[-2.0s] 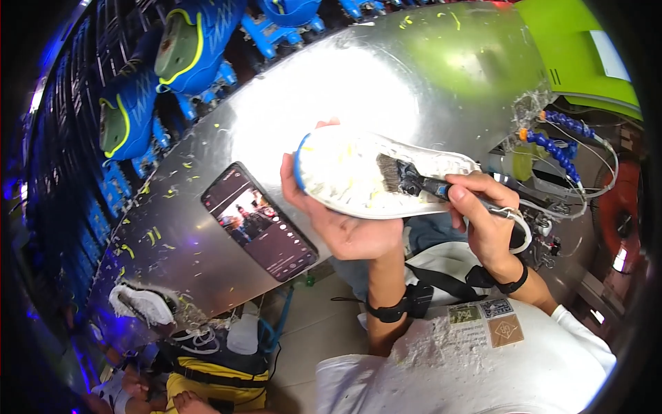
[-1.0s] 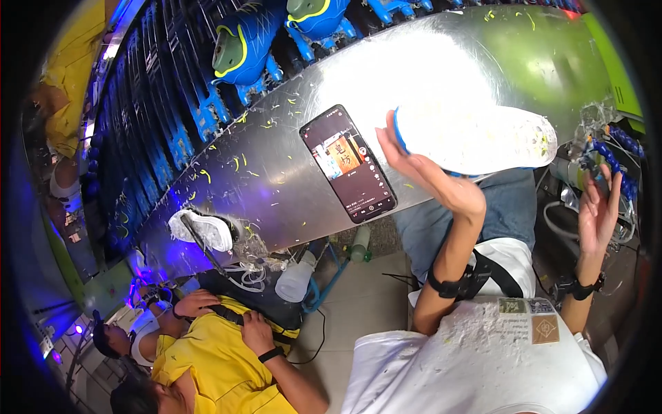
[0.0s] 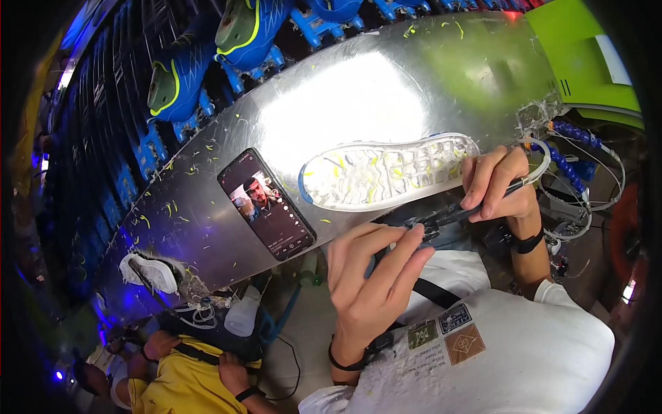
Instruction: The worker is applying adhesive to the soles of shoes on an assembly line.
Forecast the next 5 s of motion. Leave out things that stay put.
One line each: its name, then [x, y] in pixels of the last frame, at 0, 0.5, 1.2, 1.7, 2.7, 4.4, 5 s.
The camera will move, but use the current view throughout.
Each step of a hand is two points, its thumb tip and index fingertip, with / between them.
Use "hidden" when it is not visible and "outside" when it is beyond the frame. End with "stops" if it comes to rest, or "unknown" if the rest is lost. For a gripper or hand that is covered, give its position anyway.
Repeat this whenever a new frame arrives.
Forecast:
black glue brush with tube: [455, 214] [449, 222] [451, 229] [464, 225] [467, 176] [474, 130] [477, 131]
left hand: [418, 253]/[412, 230] [401, 244]/[403, 236] [406, 251]/[406, 246] [414, 243]/[416, 237] [364, 212]/[337, 207] [333, 201]/[326, 200] [316, 227]/[313, 207]
right hand: [476, 224]/[490, 213] [462, 229]/[468, 213] [468, 233]/[473, 214] [483, 229]/[488, 209] [492, 167]/[490, 163] [505, 127]/[497, 124] [505, 127]/[497, 122]

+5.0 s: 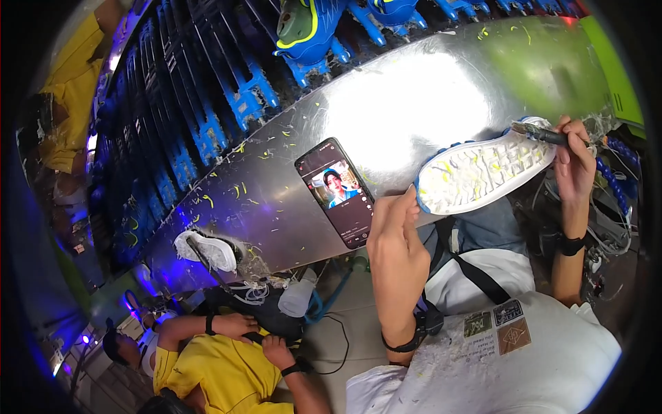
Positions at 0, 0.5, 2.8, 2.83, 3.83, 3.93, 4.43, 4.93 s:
black glue brush with tube: [548, 136] [552, 134] [544, 198] [543, 198] [543, 207] [543, 210] [549, 210] [563, 204]
left hand: [410, 210]/[409, 189] [477, 210]/[436, 149] [500, 203]/[508, 195] [500, 204]/[508, 196] [497, 210]/[498, 211] [498, 210]/[499, 212] [485, 211]/[487, 211] [487, 217]/[499, 208]
right hand: [572, 134]/[565, 129] [573, 132]/[566, 128] [552, 217]/[561, 210] [551, 218]/[560, 210] [552, 225]/[562, 216] [553, 227]/[563, 217] [573, 218]/[582, 210] [579, 221]/[588, 209]

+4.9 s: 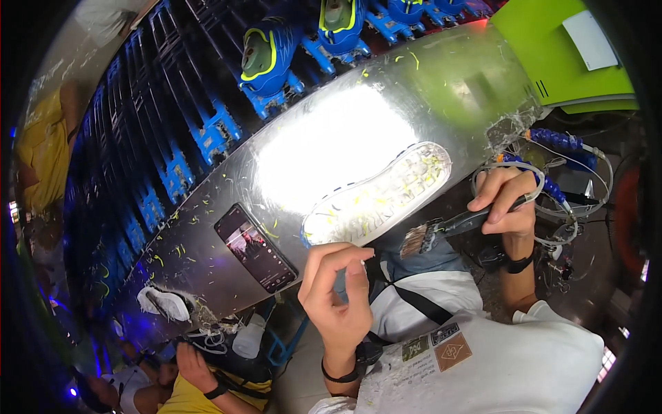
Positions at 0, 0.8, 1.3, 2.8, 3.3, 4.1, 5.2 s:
black glue brush with tube: [458, 224] [445, 214] [452, 213] [468, 162] [469, 161] [458, 168] [462, 165]
left hand: [355, 258]/[364, 248] [391, 231]/[387, 220] [382, 222]/[378, 223] [347, 268]/[341, 265] [353, 263]/[347, 252] [360, 264]/[337, 250] [345, 263]/[321, 259]
right hand: [484, 234]/[492, 220] [474, 226]/[480, 213] [487, 212]/[495, 200] [483, 131]/[476, 136] [481, 130]/[474, 134] [474, 135]/[464, 141] [474, 133]/[466, 140]

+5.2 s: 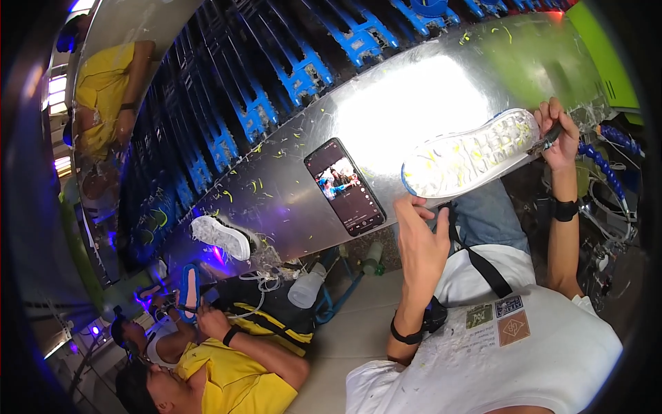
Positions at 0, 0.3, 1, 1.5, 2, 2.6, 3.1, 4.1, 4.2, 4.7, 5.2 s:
black glue brush with tube: [549, 138] [552, 137] [554, 136] [553, 135] [556, 138] [564, 143] [580, 145] [537, 129] [530, 118] [523, 99] [525, 104]
left hand: [441, 210]/[420, 201] [448, 194]/[413, 179] [436, 214]/[440, 208] [449, 224]/[447, 227] [430, 211]/[432, 211] [433, 185]/[436, 183] [434, 214]/[433, 205] [393, 310]/[395, 310] [392, 312]/[396, 312] [375, 292]/[387, 297] [383, 278]/[385, 278]
right hand: [560, 111]/[553, 116] [561, 111]/[555, 116] [562, 109]/[556, 113] [563, 109]/[556, 113] [564, 111]/[558, 116] [569, 113]/[564, 118] [577, 116]/[574, 122] [548, 109]/[546, 114] [541, 101]/[539, 107] [532, 85]/[527, 88] [542, 93]/[537, 87]

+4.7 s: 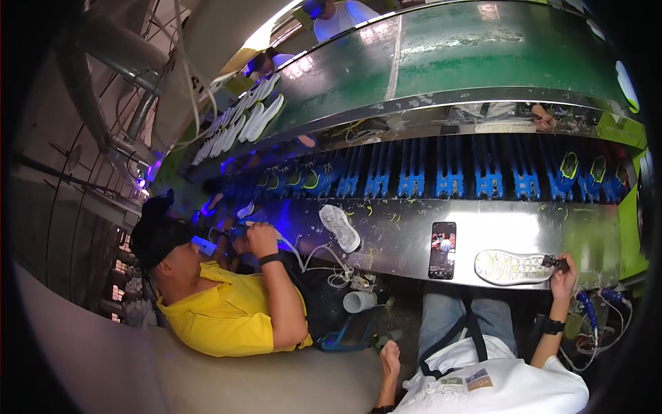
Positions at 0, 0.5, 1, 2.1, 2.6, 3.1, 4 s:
black glue brush with tube: [559, 264] [556, 263] [531, 306] [531, 278] [527, 277] [529, 279] [514, 281]
left hand: [390, 342]/[393, 352] [405, 334]/[407, 335] [464, 339]/[454, 335] [508, 287]/[511, 278] [506, 275]/[512, 267] [509, 289]/[515, 278] [500, 277]/[503, 282]
right hand: [568, 256]/[565, 257] [569, 259]/[568, 254] [544, 311]/[545, 303] [545, 278]/[544, 278] [537, 284]/[542, 281] [542, 279]/[543, 279] [516, 292]/[527, 285]

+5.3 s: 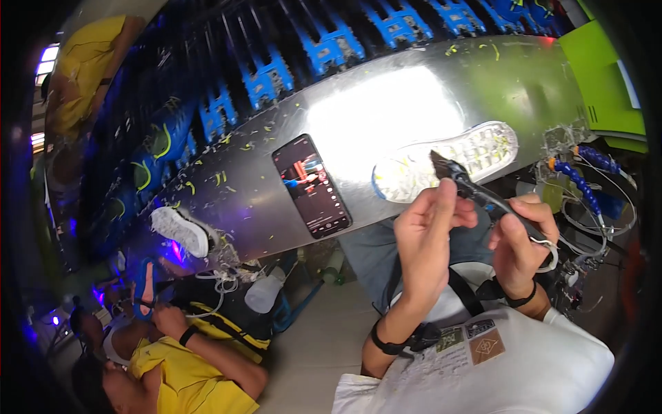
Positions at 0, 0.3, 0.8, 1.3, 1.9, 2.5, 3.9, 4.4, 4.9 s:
black glue brush with tube: [484, 197] [484, 195] [488, 198] [487, 181] [485, 193] [483, 188] [478, 197] [490, 183] [504, 179]
left hand: [442, 185]/[461, 198] [447, 185]/[462, 194] [454, 190]/[457, 196] [435, 180]/[461, 185] [455, 186]/[459, 186] [447, 176]/[461, 187] [453, 191]/[451, 193] [445, 203]/[437, 200] [452, 186]/[449, 187]
right hand: [506, 220]/[513, 204] [505, 222]/[514, 203] [503, 222]/[513, 203] [510, 200]/[513, 184] [502, 216]/[512, 200] [499, 211]/[508, 194] [481, 226]/[499, 214] [514, 188]/[513, 178] [519, 202]/[531, 184]

